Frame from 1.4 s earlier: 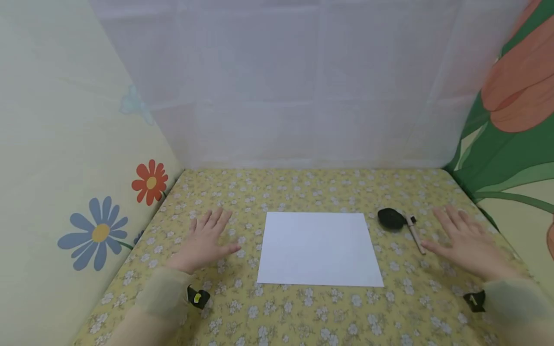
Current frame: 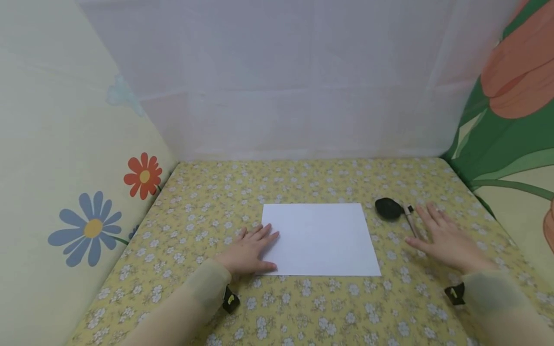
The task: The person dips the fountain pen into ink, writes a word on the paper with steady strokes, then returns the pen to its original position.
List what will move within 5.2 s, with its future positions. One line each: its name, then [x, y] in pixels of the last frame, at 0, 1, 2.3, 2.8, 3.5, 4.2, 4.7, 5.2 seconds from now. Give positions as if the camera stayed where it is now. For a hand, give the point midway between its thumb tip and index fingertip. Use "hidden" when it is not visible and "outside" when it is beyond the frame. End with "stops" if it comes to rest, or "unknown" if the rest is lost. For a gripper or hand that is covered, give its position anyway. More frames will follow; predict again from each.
slim silver fountain pen: [411, 225] [411, 221] [408, 215] [408, 215] [409, 214] [402, 211] stops

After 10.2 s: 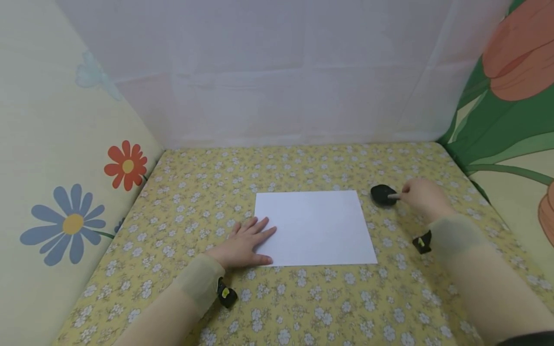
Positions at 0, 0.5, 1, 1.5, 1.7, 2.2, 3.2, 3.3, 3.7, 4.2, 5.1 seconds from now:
slim silver fountain pen: [399, 196] [400, 194] [401, 198] [402, 199] [402, 198] [406, 197] [391, 197] [384, 196] [361, 198] [344, 202] [328, 206]
right hand: [391, 196] [391, 188] [393, 195] [393, 195] [393, 195] [398, 194] [381, 193] [375, 193] [354, 197] [338, 203] [319, 202]

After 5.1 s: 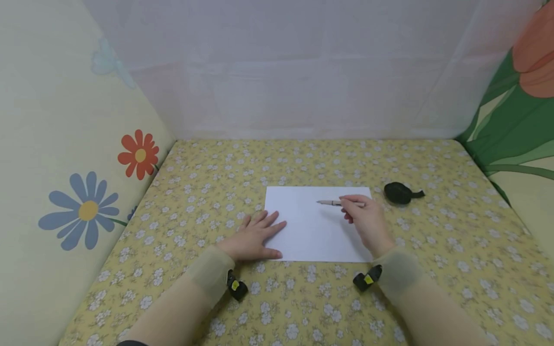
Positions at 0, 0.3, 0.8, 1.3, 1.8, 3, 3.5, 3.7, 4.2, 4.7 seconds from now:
slim silver fountain pen: [340, 203] [337, 204] [328, 209] [323, 213] [322, 214] [341, 214] [326, 212] [326, 211] [324, 211] [324, 215]
right hand: [331, 199] [327, 201] [317, 207] [311, 212] [310, 213] [329, 211] [313, 211] [314, 211] [312, 211] [312, 217]

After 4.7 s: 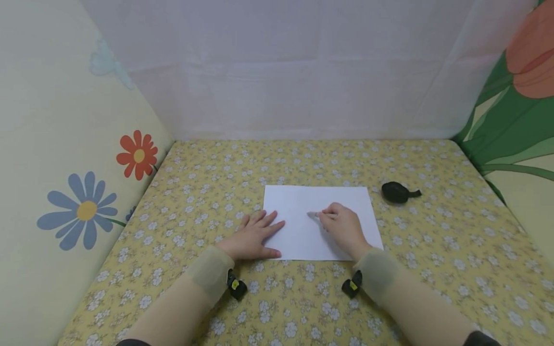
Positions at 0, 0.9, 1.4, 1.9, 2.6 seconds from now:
slim silver fountain pen: [322, 214] [315, 234] [326, 219] [324, 220] [330, 226]
right hand: [310, 216] [304, 234] [313, 220] [313, 220] [319, 227]

